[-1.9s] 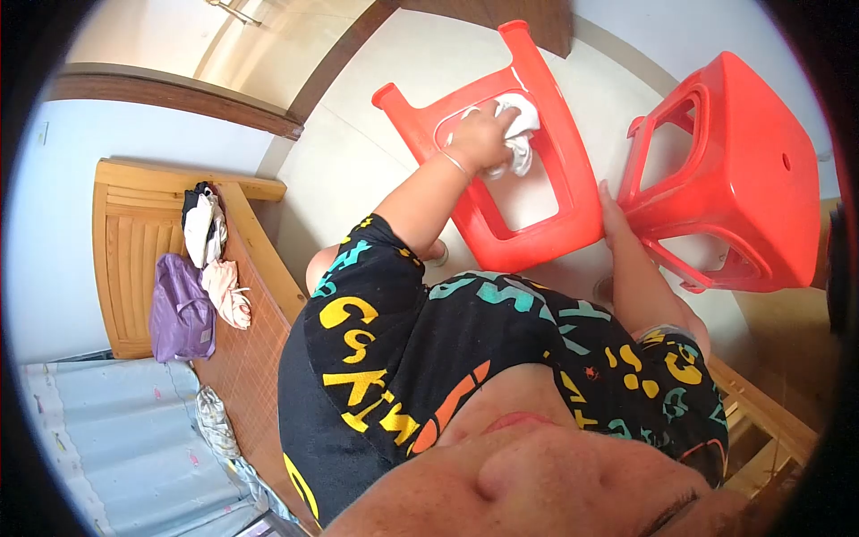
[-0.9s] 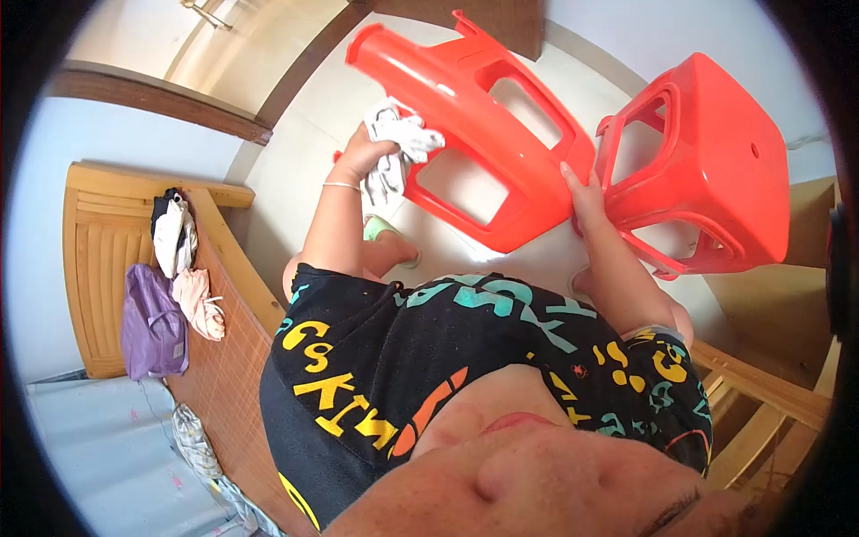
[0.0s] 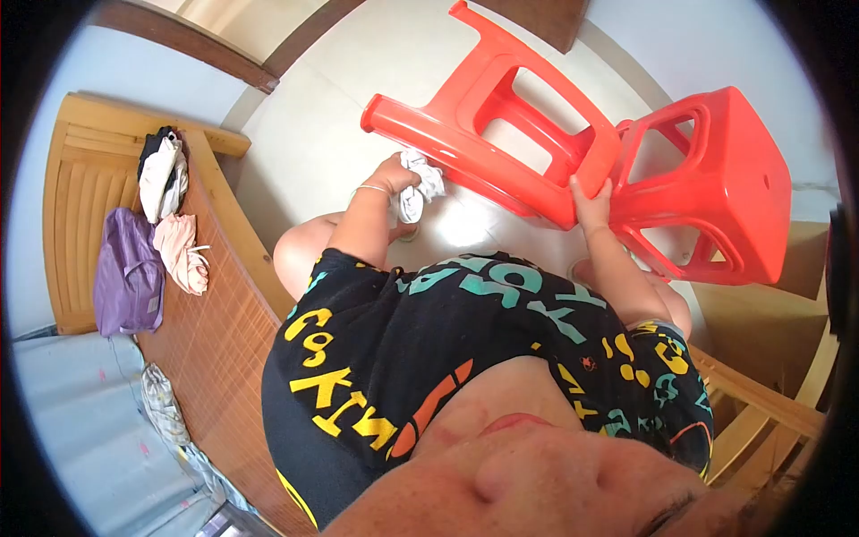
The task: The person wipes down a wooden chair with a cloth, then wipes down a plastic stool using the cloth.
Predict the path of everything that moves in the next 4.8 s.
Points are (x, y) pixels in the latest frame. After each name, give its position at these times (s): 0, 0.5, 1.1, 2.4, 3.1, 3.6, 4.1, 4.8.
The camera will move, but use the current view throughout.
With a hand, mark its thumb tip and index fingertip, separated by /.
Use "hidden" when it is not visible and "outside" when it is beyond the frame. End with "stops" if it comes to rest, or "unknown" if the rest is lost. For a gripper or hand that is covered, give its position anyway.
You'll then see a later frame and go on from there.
white cleaning cloth: (419, 183) (397, 128) (465, 160) (380, 143) (386, 109) (382, 121) (372, 112) (385, 113)
left hand: (416, 179)/(411, 160) (399, 132)/(376, 102) (468, 171)/(452, 145) (376, 153)/(368, 133) (386, 102)/(362, 97) (374, 115)/(352, 114) (373, 110)/(344, 101) (385, 95)/(360, 96)
right hand: (571, 178)/(608, 177) (590, 160)/(600, 174) stops

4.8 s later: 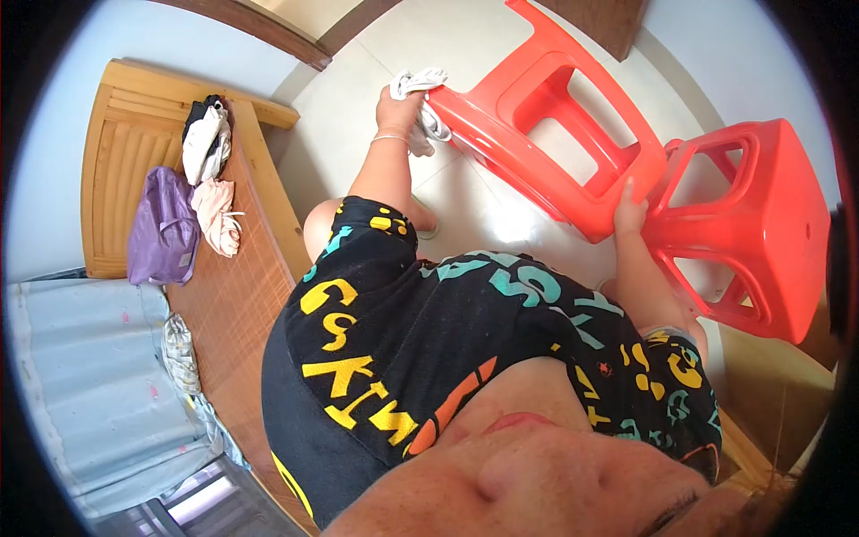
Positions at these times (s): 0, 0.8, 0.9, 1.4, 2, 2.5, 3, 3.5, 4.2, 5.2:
red plastic stool: (560, 132) (565, 134) (565, 134) (567, 130) (571, 129) (575, 126) (576, 125) (570, 128) (572, 135) (561, 137)
white cleaning cloth: (424, 105) (425, 100) (448, 85) (537, 79) (565, 45) (536, 7) (519, 12) (542, 6) (581, 68) (531, 44)
left hand: (425, 87)/(401, 85) (423, 78)/(403, 70) (453, 70)/(432, 53) (535, 94)/(528, 68) (570, 51)/(556, 32) (540, 4)/outside (524, 1)/outside (543, 16)/outside (633, 102)/(621, 76) (542, 37)/(520, 18)

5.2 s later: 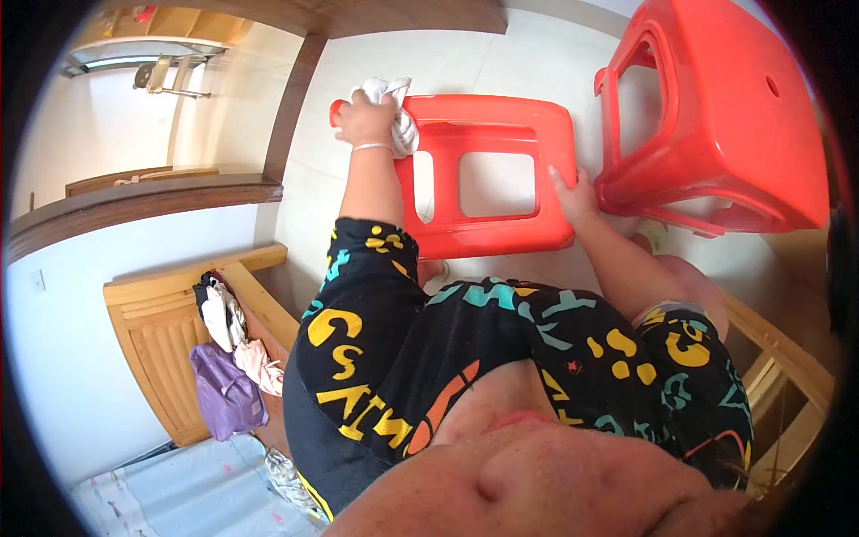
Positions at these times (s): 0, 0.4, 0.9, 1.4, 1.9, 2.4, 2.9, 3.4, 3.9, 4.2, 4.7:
red plastic stool: (472, 175) (464, 174) (471, 172) (447, 153) (445, 162) (432, 181) (440, 167) stops
white cleaning cloth: (389, 113) (385, 143) (380, 162) (404, 223) (408, 249) (372, 261) (370, 194) (371, 199) (348, 229) (377, 215) (364, 219)
left hand: (391, 100)/(364, 95) (370, 130)/(366, 131) (367, 157)/(369, 140) (382, 214)/(374, 198) (387, 242)/(375, 231) (355, 246)/(346, 235) (407, 203)/(372, 182) (396, 224)/(369, 203) (329, 225)/(330, 212) (328, 211)/(308, 211) (393, 240)/(378, 241)
right hand: (550, 169)/(569, 164) (552, 165)/(571, 152) (568, 172)/(582, 140) (554, 195)/(560, 171) (540, 222)/(542, 215) (526, 204)/(529, 158) (510, 238)/(509, 194) (504, 234)/(511, 195) stops

